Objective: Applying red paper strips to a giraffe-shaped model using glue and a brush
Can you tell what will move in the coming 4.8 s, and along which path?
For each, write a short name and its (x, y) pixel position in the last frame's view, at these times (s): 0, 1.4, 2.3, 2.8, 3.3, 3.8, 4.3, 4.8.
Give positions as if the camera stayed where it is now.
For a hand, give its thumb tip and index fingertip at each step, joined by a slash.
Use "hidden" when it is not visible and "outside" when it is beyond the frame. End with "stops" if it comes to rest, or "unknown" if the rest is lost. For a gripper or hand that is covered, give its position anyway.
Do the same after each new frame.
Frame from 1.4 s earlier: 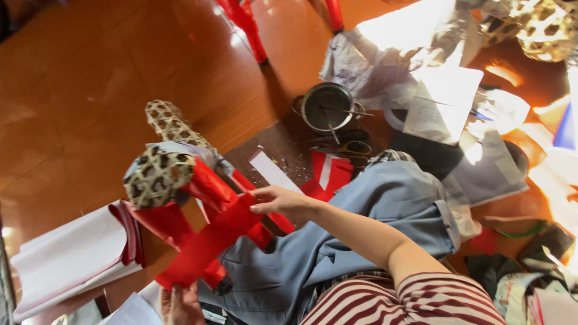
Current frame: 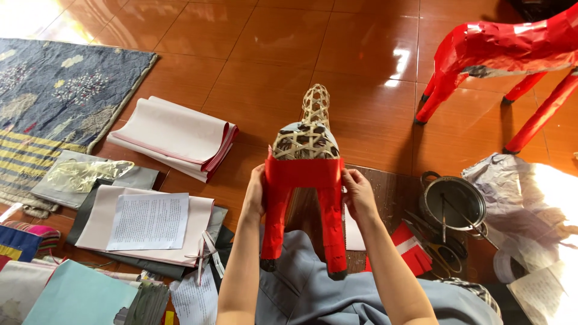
thin glue brush: (443, 219) (455, 219) (441, 220) (398, 243) (360, 214) (360, 222) (400, 226) (406, 231)
red paper strip with white back: (354, 233) (354, 233) (355, 220) (358, 221) stops
left hand: (261, 172)/(262, 175) (379, 297)/(385, 297) (354, 249)/(355, 247) (358, 247)/(358, 243) (355, 255)/(349, 246) (355, 256)/(351, 253) (356, 253)/(352, 254) (357, 249)/(354, 246)
right hand: (344, 170)/(342, 175) (453, 244)/(452, 231) (434, 239)/(428, 236) (398, 252)/(396, 250) (376, 233)/(370, 222) (376, 246)/(369, 231) (403, 240)/(401, 228) (409, 245)/(406, 235)

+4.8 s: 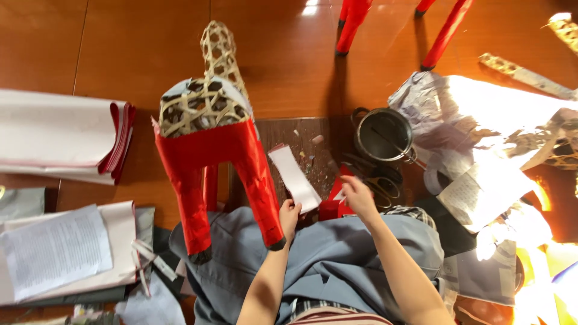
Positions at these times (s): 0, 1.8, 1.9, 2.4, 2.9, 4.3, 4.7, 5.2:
thin glue brush: (340, 174) (324, 204) (338, 205) (404, 146) (395, 147) stops
red paper strip with white back: (295, 179) (304, 190) (305, 192) (311, 185) (353, 208) (203, 123) stops
left hand: (300, 202)/(297, 200) (298, 179)/(298, 181) (300, 182)/(304, 179) (312, 182)/(317, 177) (337, 207)/(331, 187) (132, 137)/(132, 116) (139, 137)/(140, 121) (145, 139)/(145, 123)
right hand: (345, 187)/(340, 178) (350, 226)/(344, 206) (359, 218)/(355, 199) (405, 172)/(411, 155) (364, 194)/(366, 191) (255, 108)/(254, 120) (256, 110)/(258, 118) (251, 112)/(250, 103)

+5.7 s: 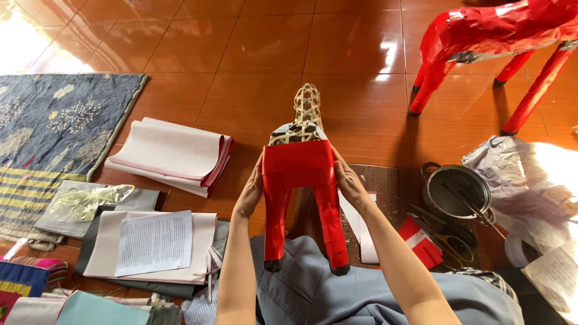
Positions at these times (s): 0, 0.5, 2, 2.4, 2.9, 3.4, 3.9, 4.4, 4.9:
thin glue brush: (467, 203) (467, 203) (453, 202) (466, 201) (425, 212) (389, 233) (368, 234) (377, 276) (368, 215)
red paper strip with white back: (368, 235) (368, 235) (364, 223) (361, 222) (360, 222) (359, 229) (358, 232) (359, 222) (357, 221)
left hand: (258, 164)/(264, 151) (261, 167)/(263, 155) (359, 243)/(357, 239) (362, 245)/(360, 245) (361, 241)/(360, 239) (362, 245)/(360, 238) (358, 246)/(358, 245) (356, 237)/(363, 240) (354, 235)/(360, 238)
right hand: (335, 158)/(326, 143) (335, 161)/(331, 146) (447, 213)/(446, 213) (477, 222)/(474, 217) (427, 228)/(420, 224) (399, 241)/(395, 233) (392, 252)/(382, 240) (409, 303)/(397, 288) (385, 237)/(376, 221)

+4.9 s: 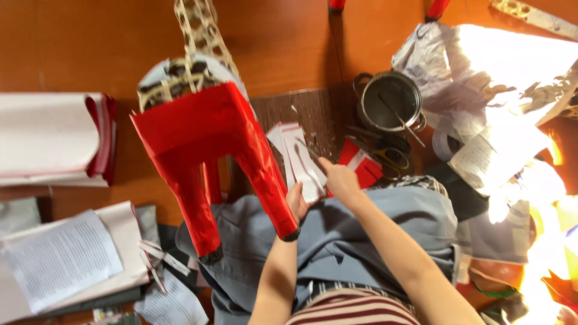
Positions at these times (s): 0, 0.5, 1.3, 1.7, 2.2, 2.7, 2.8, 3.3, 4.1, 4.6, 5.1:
thin glue brush: (312, 153) (301, 145) (392, 119) (386, 121) stops
red paper strip with white back: (303, 164) (302, 164) (315, 174) (364, 198) (298, 201) (166, 89) (165, 83) (178, 91) (185, 92) (185, 98) (187, 93)
left hand: (302, 179)/(309, 178) (300, 180)/(306, 179) (310, 176)/(311, 166) (350, 206)/(339, 181) (252, 230)/(250, 227) (76, 135)/(25, 108) (83, 121)/(42, 85) (115, 118)/(114, 92) (137, 119)/(140, 100) (157, 137)/(154, 116) (152, 134)/(158, 123)
right hand: (334, 175)/(321, 160) (323, 170)/(312, 156) (389, 156)/(375, 140) (374, 190)/(368, 188) (342, 178)/(335, 173) (253, 59)/(248, 32) (242, 53)/(241, 18) (242, 70)/(230, 60) (241, 89)/(225, 70) (236, 107)/(219, 79) (239, 102)/(230, 75)

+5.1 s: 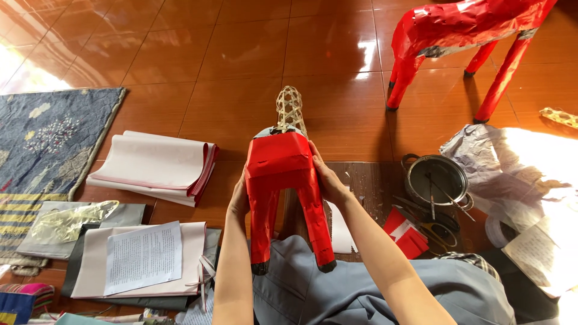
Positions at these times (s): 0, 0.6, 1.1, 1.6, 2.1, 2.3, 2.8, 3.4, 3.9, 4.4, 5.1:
woven giraffe model partly covered in red paper: (282, 162) (270, 162) stops
thin glue brush: (431, 198) (432, 190) (420, 200) (412, 208) (416, 205) (395, 204) (344, 205) (343, 209) (358, 236) (363, 255) (342, 202)
red paper strip with white back: (340, 227) (340, 227) (341, 211) (342, 212) (341, 218) (342, 219) (342, 220) (337, 215) (338, 219) (339, 216) (340, 222)
left hand: (247, 171)/(250, 166) (244, 223)/(255, 205) (351, 243)/(345, 230) (353, 244)/(349, 234) (343, 242)/(332, 229) (344, 242)/(335, 230) (334, 236)/(329, 230) (333, 233)/(331, 230) (346, 233)/(344, 233) (338, 229)/(338, 234) (340, 238)/(345, 240)
right hand: (312, 156)/(309, 139) (411, 204)/(420, 198) (425, 219)/(426, 210) (415, 225)/(409, 221) (415, 228)/(410, 223) (403, 231)/(395, 229) (366, 226)/(356, 214) (366, 233)/(355, 218) (384, 261)/(372, 248) (391, 289)/(379, 275) (356, 226)/(349, 212)

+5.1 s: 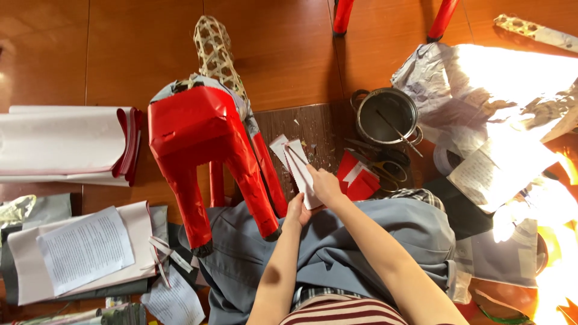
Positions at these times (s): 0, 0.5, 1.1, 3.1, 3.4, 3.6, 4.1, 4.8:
thin glue brush: (299, 159) (357, 124) (401, 131) stops
red paper strip with white back: (303, 173) (307, 166) (326, 184) (264, 208) (279, 218) (283, 220) (232, 204) (200, 118)
left hand: (304, 191)/(310, 191) (309, 197)/(307, 182) (323, 177)/(324, 174) unknown
right hand: (318, 178)/(309, 165) (362, 152)/(363, 142) (328, 197)/(320, 193) (305, 188)/(305, 191) (314, 197)/(313, 201) (318, 206)/(316, 206) (307, 182)/(301, 179) (246, 97)/(243, 75)

